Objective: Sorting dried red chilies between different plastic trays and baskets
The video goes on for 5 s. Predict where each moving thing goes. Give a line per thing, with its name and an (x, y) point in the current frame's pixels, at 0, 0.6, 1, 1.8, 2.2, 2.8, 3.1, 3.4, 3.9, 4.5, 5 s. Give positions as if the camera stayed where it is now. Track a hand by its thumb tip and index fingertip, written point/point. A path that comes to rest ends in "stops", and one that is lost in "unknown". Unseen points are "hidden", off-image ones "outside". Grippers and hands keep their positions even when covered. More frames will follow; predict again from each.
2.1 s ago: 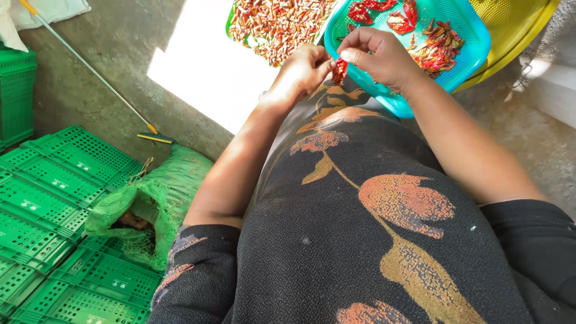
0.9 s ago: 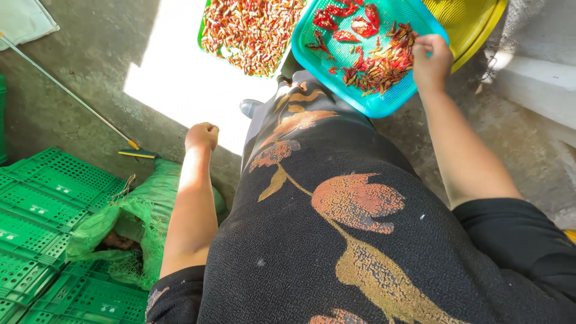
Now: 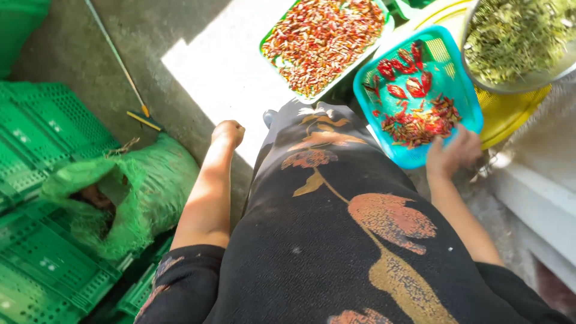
turquoise plastic basket: (417, 95) (421, 94) (413, 96) (387, 69) (335, 43) (304, 60) (303, 52) (289, 48) (224, 33) (211, 6) (266, 2)
large dried red chili: (396, 92) (400, 89) (393, 90) (364, 66) (312, 49) (285, 68) (285, 61) (272, 59) (215, 36) (206, 2) (213, 17)
left hand: (242, 127)/(242, 129) (234, 135)/(233, 137) (228, 142)/(227, 143) (225, 159)/(226, 159) (221, 146)/(223, 143) (223, 150)/(224, 148) (246, 126)/(248, 126) (249, 105)/(253, 107) (210, 81)/(217, 83) (204, 34)/(205, 38) (250, 18)/(246, 19)
right hand: (438, 137)/(455, 125) (428, 140)/(425, 148) (421, 150)/(421, 161) (407, 116)/(418, 125) (368, 82)/(380, 87) (343, 88)/(358, 96) (349, 75)/(357, 81) (334, 65)/(338, 72) (256, 70)/(264, 77) (231, 43)/(242, 45) (251, 98)/(253, 96)

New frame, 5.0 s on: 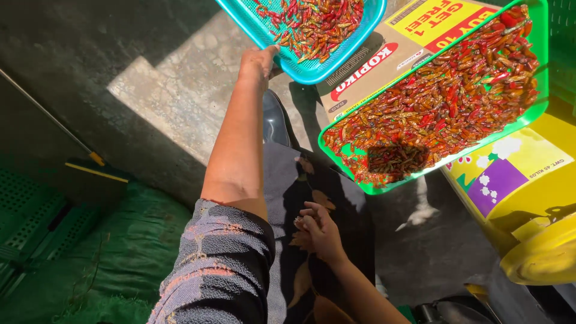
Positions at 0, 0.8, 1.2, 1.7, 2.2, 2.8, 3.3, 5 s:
turquoise plastic basket: (304, 14) (238, 83) (259, 90) (261, 85) (199, 72) (190, 63) (224, 28) (220, 57)
green tray of dried chilies: (434, 99) (434, 99) (434, 99) (434, 99) (434, 99) (407, 116) (415, 106) hidden
large dried red chili: (213, 64) (217, 68) (210, 65) (202, 62) (193, 58) (188, 52) (221, 10) (217, 51)
left hand: (278, 46)/(270, 47) (226, 118)/(223, 116) (235, 114)/(228, 111) (239, 111)/(236, 108) (205, 125)/(193, 123) (204, 121)/(193, 123) (231, 91)/(214, 95) (222, 129)/(210, 124)
right hand: (307, 217)/(305, 205) (346, 241)/(341, 229) (343, 226)/(339, 218) (332, 225)/(329, 217) (382, 210)/(382, 203) (472, 137)/(473, 137) (469, 137)/(469, 135) unknown

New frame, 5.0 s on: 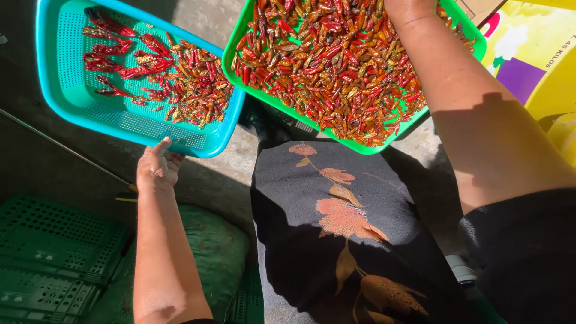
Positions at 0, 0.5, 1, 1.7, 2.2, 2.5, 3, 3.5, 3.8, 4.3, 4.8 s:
turquoise plastic basket: (140, 76) (139, 83) (152, 84) (80, 148) (66, 114) (89, 85) (95, 86) (123, 58) (172, 46) (314, 19) outside
green tray of dried chilies: hidden (322, 56) (306, 66) (324, 53) (354, 49) (415, 50) stops
large dried red chili: (135, 72) (133, 81) (148, 81) (80, 145) (71, 108) (95, 80) (94, 81) (127, 49) (168, 35) outside outside
left hand: (169, 137)/(160, 137) (168, 144)/(158, 143) (183, 142)/(178, 146) (136, 199)/(132, 206) (142, 183)/(138, 189) (158, 165)/(153, 171) (157, 169)/(152, 164) (182, 154)/(171, 167) (212, 145)/(206, 146) (301, 108)/(295, 105) (393, 81)/(379, 79)

